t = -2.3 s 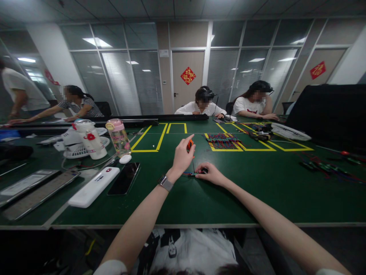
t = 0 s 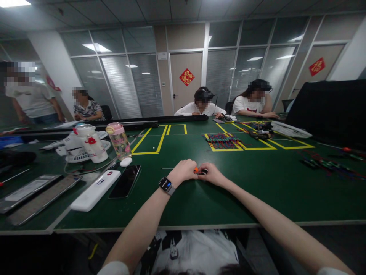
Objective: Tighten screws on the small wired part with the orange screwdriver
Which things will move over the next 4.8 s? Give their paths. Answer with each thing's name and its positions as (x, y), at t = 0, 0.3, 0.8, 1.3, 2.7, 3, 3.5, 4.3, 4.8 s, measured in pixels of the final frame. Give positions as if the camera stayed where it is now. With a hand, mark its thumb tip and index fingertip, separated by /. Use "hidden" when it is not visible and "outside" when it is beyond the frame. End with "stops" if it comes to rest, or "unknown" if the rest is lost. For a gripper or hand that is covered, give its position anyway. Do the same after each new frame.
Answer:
orange-handled screwdriver: (195, 170) (196, 170) (196, 169) (193, 166) (192, 165) (192, 165) (191, 161) (193, 163) (194, 163)
small green circuit board with wires: (201, 172) (202, 172) (203, 171) (201, 172) (197, 171) (198, 171) (197, 172) (250, 169) (298, 166)
left hand: (199, 177)/(194, 172) (199, 176)/(194, 171) (197, 175)/(194, 170) (195, 173)/(193, 170) (194, 170)/(192, 168) (193, 171)/(192, 168) (193, 165)/(193, 165) (195, 166)/(194, 167) (196, 167)/(195, 169)
right hand: (198, 177)/(197, 176) (197, 177)/(197, 174) (197, 175)/(198, 174) (197, 177)/(197, 175) (198, 169)/(195, 169) (193, 178)/(193, 170) (194, 176)/(193, 173) (249, 170)/(249, 169) (293, 166)/(299, 167)

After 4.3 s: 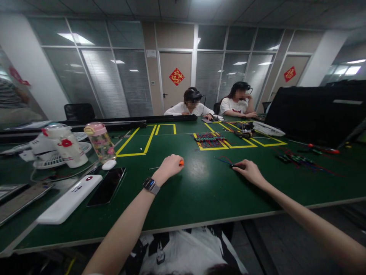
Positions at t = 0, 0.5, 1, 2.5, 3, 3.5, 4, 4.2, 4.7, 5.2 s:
small green circuit board with wires: (234, 166) (275, 161) (278, 158) (279, 156) hidden hidden hidden hidden hidden hidden
small green circuit board with wires: hidden hidden hidden hidden hidden hidden hidden hidden (194, 141) (190, 161)
left hand: (183, 166)/(182, 167) (184, 167)/(183, 168) (185, 168)/(185, 170) (185, 167)/(185, 170) (185, 168)/(185, 170) (185, 167)/(184, 170) (185, 167)/(185, 169) (186, 167)/(185, 169) (186, 168)/(185, 169) (187, 157)/(186, 158)
right hand: (234, 167)/(234, 166) (271, 161)/(275, 162) (275, 157)/(279, 159) (275, 156)/(281, 157) (276, 148)/(282, 147) (208, 137)/(207, 136) (194, 144)/(195, 138) (194, 144)/(195, 139) (192, 145)/(191, 142) (187, 163)/(183, 161)

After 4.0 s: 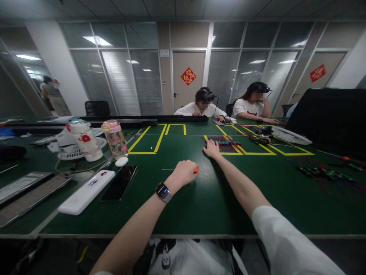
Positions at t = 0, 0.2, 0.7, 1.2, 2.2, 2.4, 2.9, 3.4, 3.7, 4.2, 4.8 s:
orange-handled screwdriver: (196, 170) (196, 171) (196, 170) (194, 161) (189, 163) (190, 163) (197, 163) (197, 166) (199, 165) (194, 162) (195, 162)
small green circuit board with wires: hidden hidden (205, 144) (200, 165) (194, 185) (195, 185) (195, 183) (194, 185) (194, 184) stops
left hand: (196, 171)/(195, 173) (196, 171)/(195, 173) (197, 172)/(195, 173) (198, 160)/(198, 162) (190, 147)/(192, 155) (190, 147)/(193, 156) (200, 148)/(203, 154) (207, 157)/(207, 154) (204, 153)/(210, 152) (200, 149)/(203, 147) (198, 149)/(203, 145)
right hand: (204, 147)/(206, 140) (204, 147)/(206, 141) (202, 148)/(202, 144) (197, 167)/(194, 164) (195, 187)/(192, 175) (195, 187)/(192, 175) (194, 187)/(191, 178) (193, 186)/(191, 186) (192, 186)/(192, 186) (193, 183)/(193, 184) (192, 183)/(193, 184)

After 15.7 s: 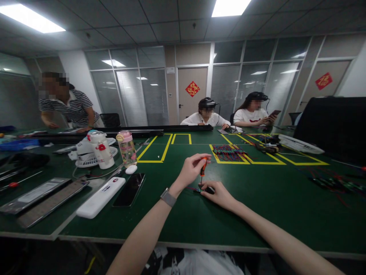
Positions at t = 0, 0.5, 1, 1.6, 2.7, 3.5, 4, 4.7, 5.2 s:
left hand: (207, 159)/(212, 157) (207, 159)/(211, 157) (208, 160)/(210, 158) (207, 160)/(207, 157) (206, 159)/(210, 155) (208, 160)/(212, 155) (206, 159)/(208, 155) (203, 157)/(209, 151) (203, 156)/(207, 151)

